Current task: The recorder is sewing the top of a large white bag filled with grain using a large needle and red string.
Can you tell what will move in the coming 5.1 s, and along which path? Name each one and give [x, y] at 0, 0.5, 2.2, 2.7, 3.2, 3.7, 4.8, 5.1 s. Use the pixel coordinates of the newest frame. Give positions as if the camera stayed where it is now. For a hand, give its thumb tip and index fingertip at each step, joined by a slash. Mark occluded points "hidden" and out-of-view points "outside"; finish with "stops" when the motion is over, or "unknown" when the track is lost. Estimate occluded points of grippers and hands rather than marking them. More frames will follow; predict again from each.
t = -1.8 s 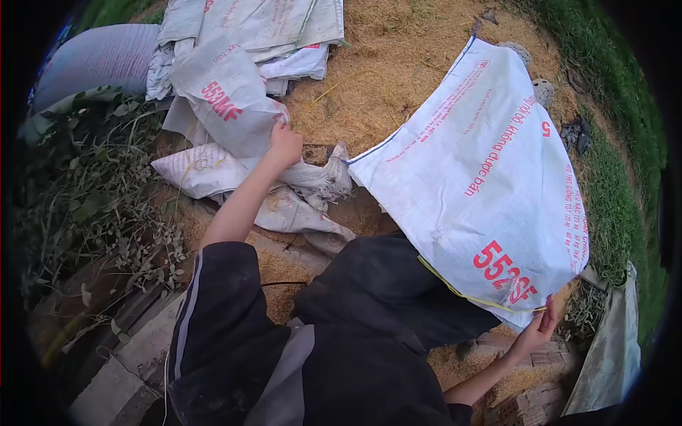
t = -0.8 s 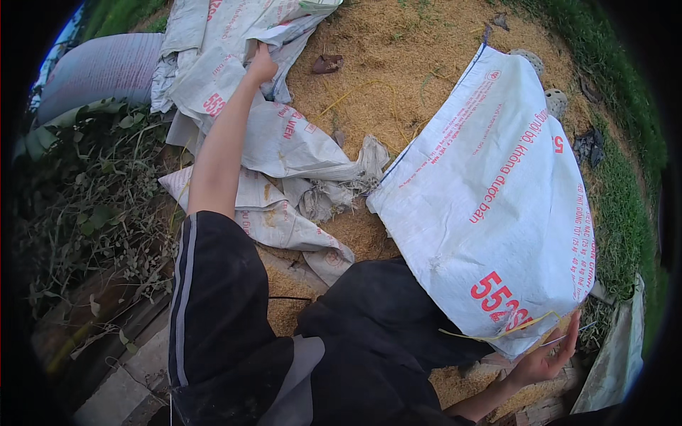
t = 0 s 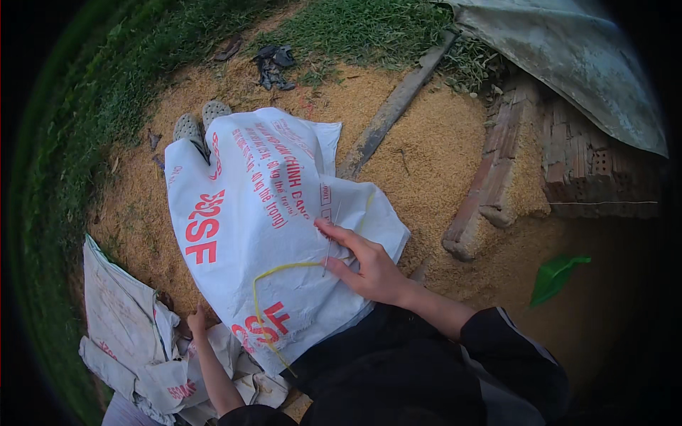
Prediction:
large metal needle: hidden hidden [294, 247] [305, 248] [353, 268] [343, 251] [371, 258] [378, 273]
red plastic string: hidden hidden [279, 257] [250, 258] [281, 279] [308, 295] [295, 281] [296, 288]
left hand: [195, 303]/[187, 306] [160, 296]/[160, 297] [260, 287]/[246, 264] [250, 276]/[256, 262] [245, 269]/[251, 259] [287, 286]/[292, 276] [238, 289]/[245, 274] [236, 290]/[240, 278]
right hand: [327, 262]/[324, 224] [374, 194]/[372, 194] [295, 285]/[287, 274] [305, 285]/[298, 276] [357, 293]/[351, 288] [326, 271]/[321, 261] [367, 277]/[371, 279] [374, 290]/[379, 290]

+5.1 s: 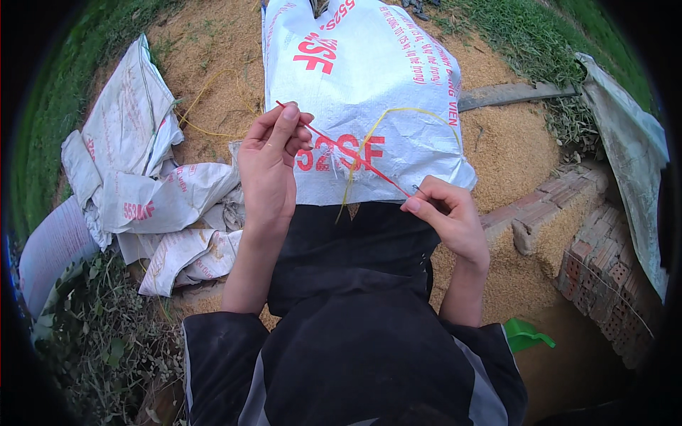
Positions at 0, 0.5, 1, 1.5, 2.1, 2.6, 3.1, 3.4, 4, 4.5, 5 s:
large metal needle: [421, 192] [421, 149] [393, 156] [392, 159] [383, 174] [377, 207] [398, 194] [473, 191] [480, 161] [488, 165] [470, 201]
red plastic string: [343, 149] [342, 206] [354, 215] [344, 223] [332, 232] [364, 214] [356, 179] [390, 165] [412, 191] [434, 211] [421, 224]
left hand: [285, 112]/[295, 106] [358, 150]/[363, 141] [374, 158]/[380, 145] unknown
right hand: [408, 204]/[410, 209] [425, 165]/[412, 146] [398, 174]/[391, 163] [396, 173]/[388, 163] [387, 183]/[380, 178] [387, 223]/[390, 219] [419, 211]/[396, 200] [470, 190]/[437, 164] [472, 161]/[456, 152] [485, 166]/[471, 159] [455, 200]/[445, 195]

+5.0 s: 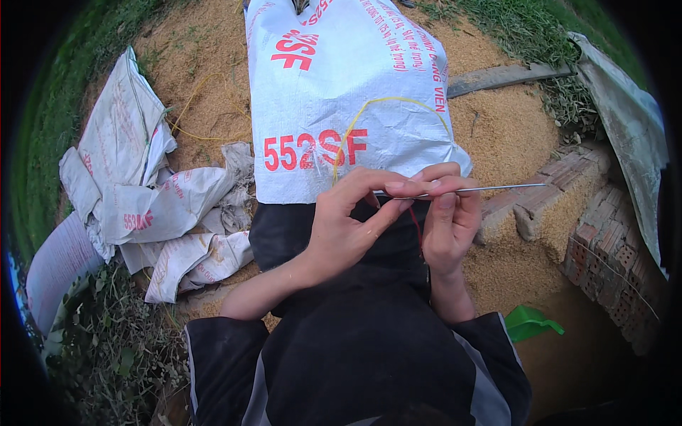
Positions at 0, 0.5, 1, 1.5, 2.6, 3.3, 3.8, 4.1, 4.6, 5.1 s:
large metal needle: [464, 190] [468, 155] [423, 157] [431, 158] [504, 167] [480, 172] [487, 161] [551, 185] [595, 192] [402, 130]
red plastic string: [413, 216] [447, 265] [419, 250] [415, 252] [449, 253] [446, 248] [441, 207] [412, 158] [276, 91] [358, 137]
yellow string: [369, 100] [368, 101] [408, 66] [394, 61] stops
left hand: [405, 209]/[403, 183] [338, 159]/[327, 152] [363, 44]/[358, 20] [366, 155]/[371, 145] [358, 177]/[354, 173] [361, 181]/[355, 172] [411, 197]/[412, 186] [324, 133]/[323, 129] [245, 95]/[240, 90] [351, 139]/[353, 118]
right hand: [447, 189]/[436, 185] [463, 175]/[448, 165] [433, 177]/[428, 162] [436, 180]/[432, 162] [494, 184]/[497, 168] [476, 190]/[467, 173] [490, 164]/[487, 145] [544, 193]/[549, 185] [611, 198]/[613, 190] [376, 147]/[371, 142]

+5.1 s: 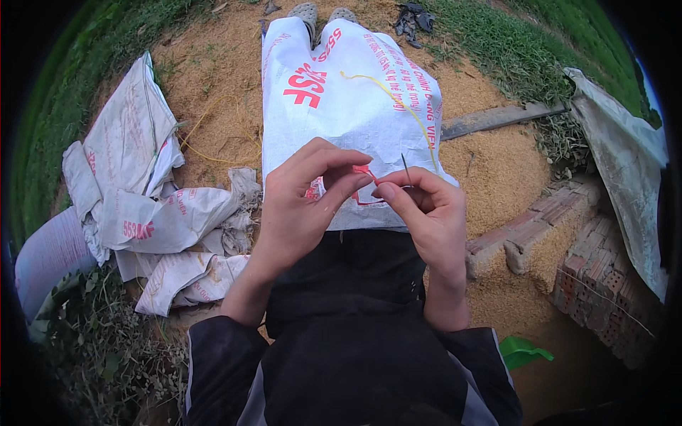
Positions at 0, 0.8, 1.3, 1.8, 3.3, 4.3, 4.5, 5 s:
large metal needle: [407, 173] [409, 188] [402, 182] [395, 175] [372, 193] [509, 166] [488, 157] [424, 157]
red plastic string: [368, 177] [381, 177] [379, 180] [377, 177] [375, 188] [465, 157] [450, 162] [415, 151]
left hand: [362, 179]/[365, 160] [363, 176]/[371, 168] [358, 171]/[370, 167] [367, 184]/[369, 176] [370, 182]/[369, 179] [139, 159]/[139, 156] [140, 146]/[150, 137] [388, 172]/[393, 161]
right hand: [383, 187]/[379, 182] [386, 193]/[396, 186] [381, 197]/[392, 189] [385, 188]/[389, 176] [378, 189]/[385, 177] [499, 170]/[495, 163] [477, 168]/[469, 166] [410, 175]/[406, 166]

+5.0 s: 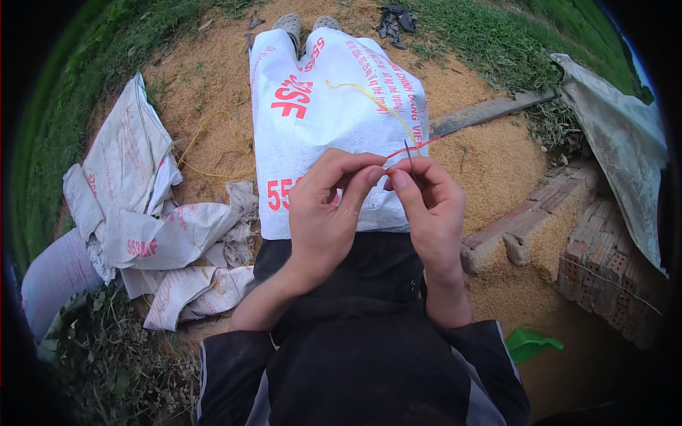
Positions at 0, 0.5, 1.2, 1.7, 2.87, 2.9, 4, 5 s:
large metal needle: [409, 158] [404, 158] [414, 157] [453, 161] [401, 188] [401, 188] [375, 186] [379, 195]
red plastic string: [400, 152] [393, 155] [387, 168] [356, 196] [365, 213] [365, 213] [351, 214] [357, 204]
left hand: [374, 175]/[378, 164] [374, 175]/[377, 168] [378, 175]/[379, 167] [365, 169]/[368, 167] [333, 146]/[343, 145] [332, 146]/[341, 144] [328, 153]/[339, 163] [335, 159]/[348, 151]
right hand: [397, 176]/[392, 168] [393, 179]/[386, 169] [396, 171]/[392, 166] [457, 155]/[443, 139] [409, 205]/[421, 199] [406, 206]/[418, 201] [388, 220]/[400, 213] [396, 224]/[406, 217]

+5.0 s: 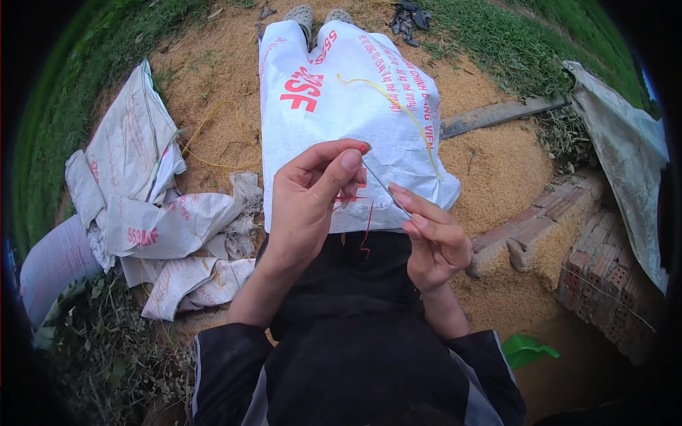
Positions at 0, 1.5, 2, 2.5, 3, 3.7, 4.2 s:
large metal needle: [390, 194] [422, 167] [422, 199] [436, 187] [447, 187] [462, 198] [447, 178]
red plastic string: [368, 202] [385, 223] [381, 157] [391, 158] [395, 159] [399, 161] [401, 160]
left hand: [348, 155]/[360, 147] [362, 189]/[370, 179] [375, 174]/[378, 163] [379, 189]/[370, 156] [389, 203]/[355, 143] [391, 205]/[312, 124] [389, 195]/[308, 148]
right hand: [406, 225]/[416, 218] [380, 181]/[377, 174] [373, 180]/[378, 164] [393, 168]/[400, 156] [409, 166]/[404, 156] [406, 166]/[411, 152] [404, 162]/[398, 148]

